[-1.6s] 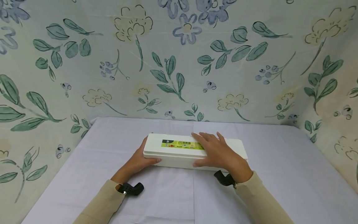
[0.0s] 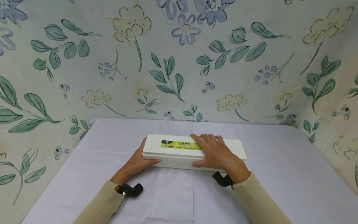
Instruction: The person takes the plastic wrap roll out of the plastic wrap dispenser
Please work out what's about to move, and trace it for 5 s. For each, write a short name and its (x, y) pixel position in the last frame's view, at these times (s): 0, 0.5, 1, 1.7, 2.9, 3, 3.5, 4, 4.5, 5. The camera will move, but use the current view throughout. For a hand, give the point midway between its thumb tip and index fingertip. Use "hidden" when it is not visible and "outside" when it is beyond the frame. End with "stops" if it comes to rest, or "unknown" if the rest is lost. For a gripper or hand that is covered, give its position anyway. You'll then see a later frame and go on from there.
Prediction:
white dispenser lid with green label: (194, 147) (194, 147) (194, 147) (194, 147) (196, 144) (197, 143) (198, 143) (199, 141) (205, 139) (210, 139)
right hand: (194, 150) (194, 150) (194, 151) (193, 149) (196, 146) (196, 146) (197, 146) (199, 144) (204, 141) (208, 142)

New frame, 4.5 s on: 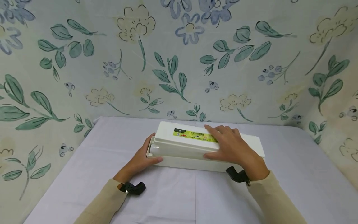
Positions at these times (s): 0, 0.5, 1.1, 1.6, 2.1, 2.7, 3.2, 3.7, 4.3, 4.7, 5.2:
white dispenser lid with green label: (208, 139) (213, 139) (221, 140) (225, 139) (230, 138) (237, 135) (242, 134) (249, 133) (253, 132) (255, 131) (261, 131)
right hand: (207, 141) (211, 142) (219, 141) (222, 141) (228, 140) (234, 136) (239, 135) (246, 133) (250, 132) (252, 132) (257, 131)

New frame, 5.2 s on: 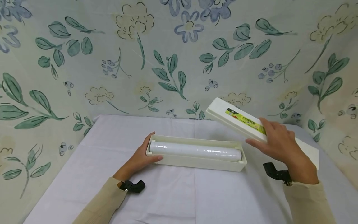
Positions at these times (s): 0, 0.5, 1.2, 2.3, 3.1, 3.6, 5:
white dispenser lid with green label: (260, 129) (263, 130) (268, 132) (274, 134) (276, 136) (277, 137) (282, 142)
right hand: (256, 129) (259, 129) (262, 130) (267, 132) (269, 133) (270, 134) (276, 142)

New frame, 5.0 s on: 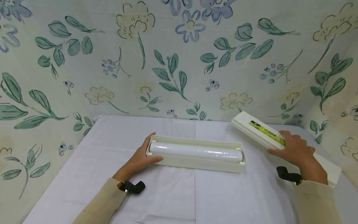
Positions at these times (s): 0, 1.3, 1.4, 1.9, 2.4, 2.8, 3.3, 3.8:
white dispenser lid with green label: (284, 144) (290, 147) (291, 148) (295, 150) (296, 152) stops
right hand: (278, 143) (286, 146) (287, 147) (291, 148) (293, 150) stops

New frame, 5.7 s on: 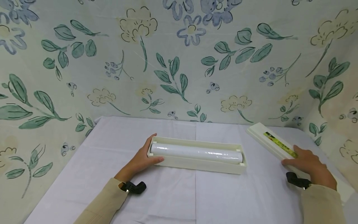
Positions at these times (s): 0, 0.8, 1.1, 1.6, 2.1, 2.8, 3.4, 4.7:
right hand: (293, 154) (292, 155) (292, 155) (289, 150) (283, 145) (274, 140) (266, 138) (249, 140)

